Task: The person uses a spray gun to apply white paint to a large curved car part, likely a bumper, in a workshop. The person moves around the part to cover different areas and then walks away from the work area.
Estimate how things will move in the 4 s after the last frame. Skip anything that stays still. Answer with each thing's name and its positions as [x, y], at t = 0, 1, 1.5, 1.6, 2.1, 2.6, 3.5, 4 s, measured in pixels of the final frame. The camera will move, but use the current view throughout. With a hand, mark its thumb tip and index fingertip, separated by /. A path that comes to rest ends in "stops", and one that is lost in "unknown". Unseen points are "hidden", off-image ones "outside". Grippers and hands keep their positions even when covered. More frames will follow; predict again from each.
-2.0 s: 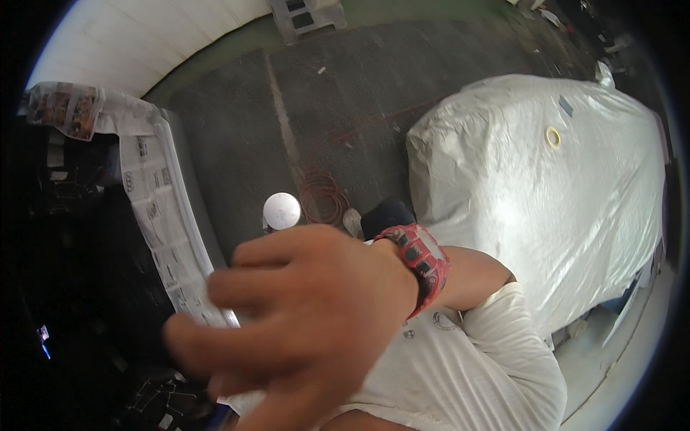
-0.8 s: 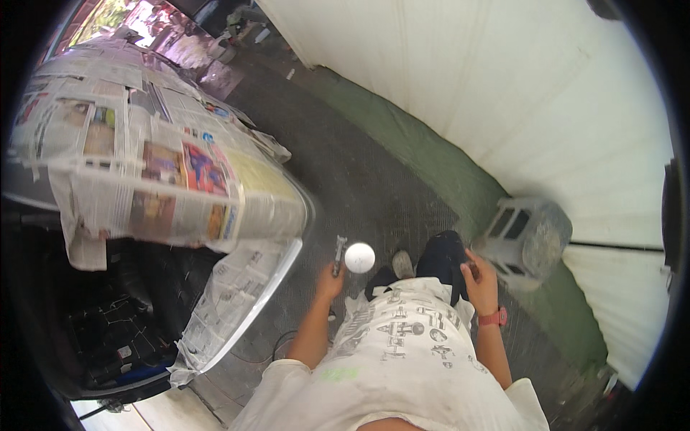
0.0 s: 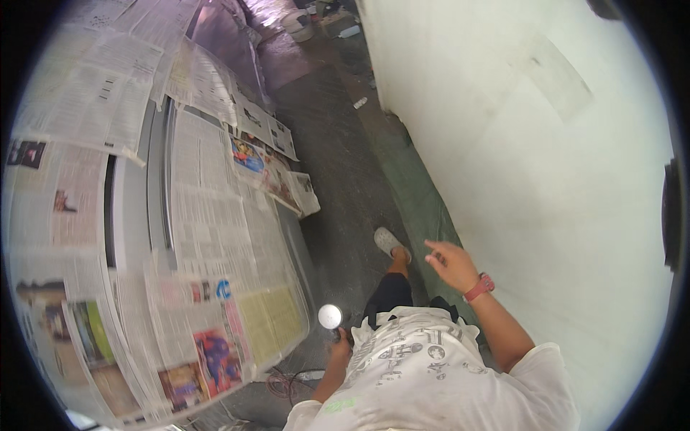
spray gun with white paint cup: [331, 321] [338, 218] [326, 205] [322, 204] [308, 149] [312, 122] [299, 127] [297, 125]
left hand: [342, 325]/[343, 331] [336, 215]/[334, 222] [328, 205]/[324, 208] [324, 203]/[321, 206] [307, 148]/[306, 156] [309, 123]/[309, 129] [302, 126]/[306, 134] [300, 123]/[304, 131]
right hand: [430, 261]/[429, 246] [370, 150]/[376, 140] [358, 136]/[361, 127] [346, 133]/[347, 125] [318, 121]/[309, 113] [320, 119]/[310, 111] [317, 123]/[308, 118] [317, 125]/[309, 121]

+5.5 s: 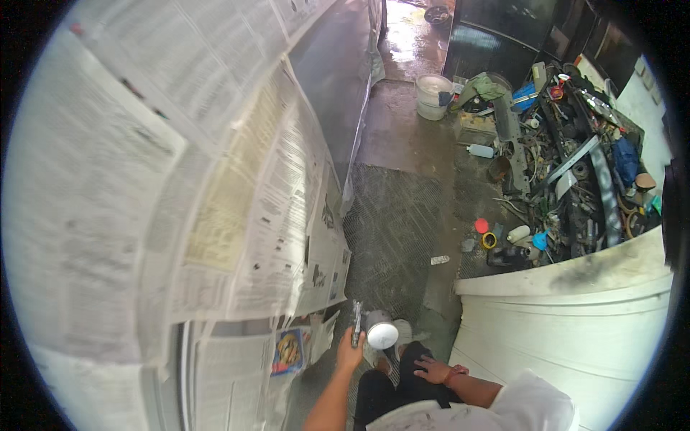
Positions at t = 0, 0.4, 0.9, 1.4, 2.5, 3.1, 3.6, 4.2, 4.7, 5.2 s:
spray gun with white paint cup: [374, 334] [357, 415] outside outside hidden hidden hidden hidden hidden hidden
left hand: [364, 333]/[351, 326] [345, 426]/[334, 423] outside outside unknown
right hand: [413, 373]/[416, 361] [409, 343]/[408, 328] [352, 388]/[355, 373] outside outside unknown

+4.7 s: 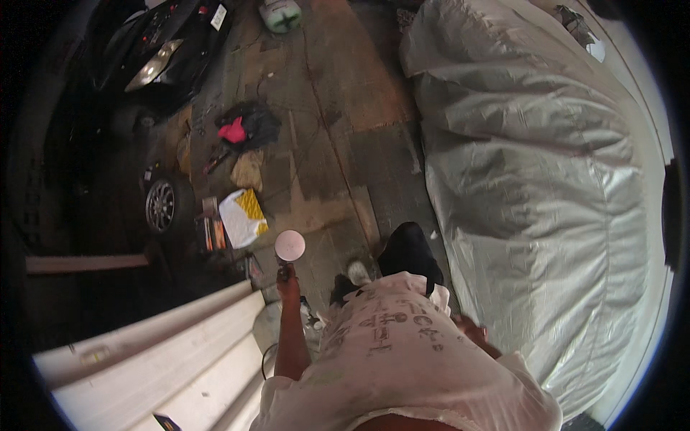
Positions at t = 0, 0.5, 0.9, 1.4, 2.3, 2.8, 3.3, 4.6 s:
spray gun with white paint cup: [289, 252] [290, 110] [306, 36] outside outside outside outside outside
left hand: [288, 264]/[289, 269] [287, 117]/[285, 126] [301, 39]/[300, 46] outside outside outside outside outside
right hand: [450, 315]/[452, 314] [448, 109]/[455, 111] [409, 20]/[416, 20] [408, 32]/[416, 39] outside outside outside unknown

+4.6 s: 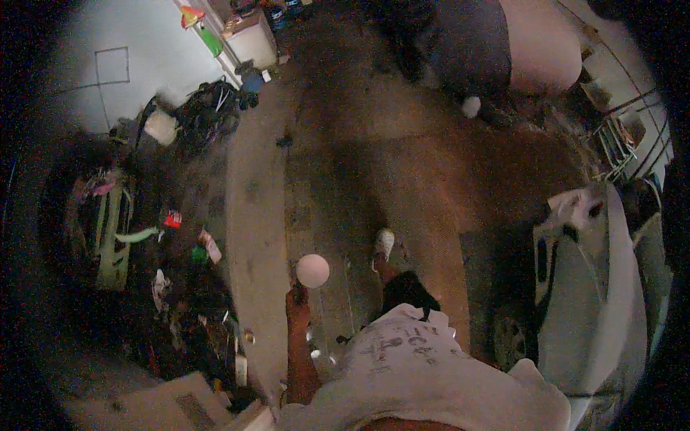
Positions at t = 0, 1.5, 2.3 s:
spray gun with white paint cup: [309, 276] [283, 54] [288, 7]
left hand: [303, 296]/[302, 294] [280, 59]/[280, 61] [285, 7]/[284, 10]

